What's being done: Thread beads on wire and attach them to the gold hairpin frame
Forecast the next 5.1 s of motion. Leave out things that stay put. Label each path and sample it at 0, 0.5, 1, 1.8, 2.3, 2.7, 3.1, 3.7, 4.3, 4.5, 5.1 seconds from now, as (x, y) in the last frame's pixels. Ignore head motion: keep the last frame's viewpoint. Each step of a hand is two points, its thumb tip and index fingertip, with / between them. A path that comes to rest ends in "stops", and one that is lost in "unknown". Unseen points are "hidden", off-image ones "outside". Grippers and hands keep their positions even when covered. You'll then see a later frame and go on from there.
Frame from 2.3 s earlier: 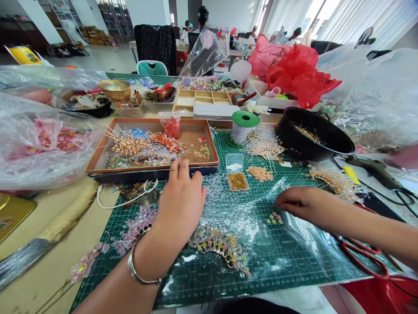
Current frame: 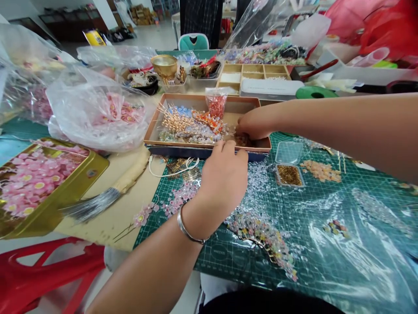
bunch of small multicoloured beads: (240, 138) (239, 138) (242, 131) (250, 113) (346, 209) (339, 217) (339, 221) stops
left hand: (242, 161)/(241, 157) (243, 162)/(241, 158) (242, 164)/(240, 160) (244, 164)/(239, 160) (245, 163)/(242, 161) (245, 164)/(242, 160) (245, 165)/(242, 162) (244, 164)/(242, 161) (242, 167)/(240, 160) (244, 168)/(239, 161) (247, 169)/(238, 161)

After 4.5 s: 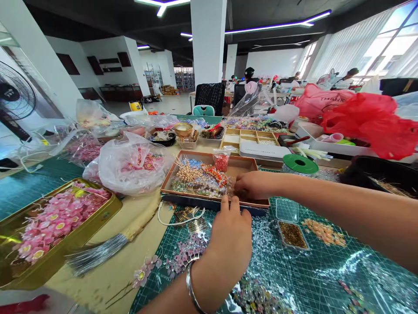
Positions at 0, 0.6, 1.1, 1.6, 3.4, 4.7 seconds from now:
right hand: (240, 199)/(236, 193) (239, 198)/(236, 193) (239, 199)/(237, 194) (240, 194)/(239, 189) (286, 198)/(281, 200) (243, 201)/(239, 195)

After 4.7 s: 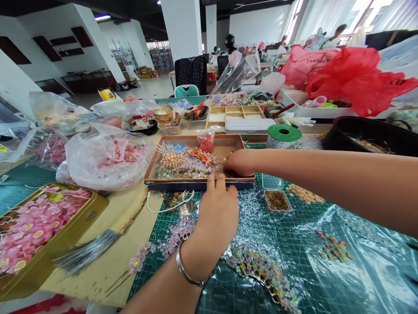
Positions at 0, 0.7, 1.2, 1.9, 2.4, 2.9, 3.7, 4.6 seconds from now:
left hand: (234, 197)/(230, 191) (234, 196)/(231, 190) (235, 197)/(231, 190) (234, 196)/(232, 193) (232, 197)/(232, 194) (233, 200)/(230, 193) (235, 200)/(230, 190) (231, 205)/(230, 194)
right hand: (231, 178)/(228, 173) (229, 178)/(226, 172) (225, 172)/(224, 168) (324, 220)/(325, 225) unknown

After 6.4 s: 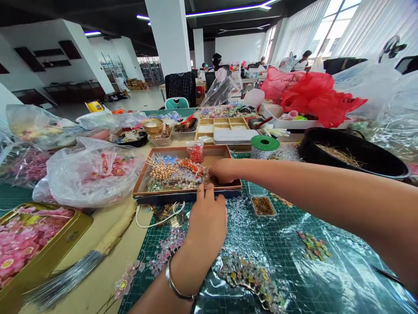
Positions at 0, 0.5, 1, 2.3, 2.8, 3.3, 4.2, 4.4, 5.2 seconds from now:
right hand: (215, 185)/(213, 179) (290, 225)/(292, 228) (271, 201)/(275, 206) (225, 186)/(223, 182) (221, 187)/(218, 182) (220, 189)/(217, 185) (322, 237)/(309, 243) unknown

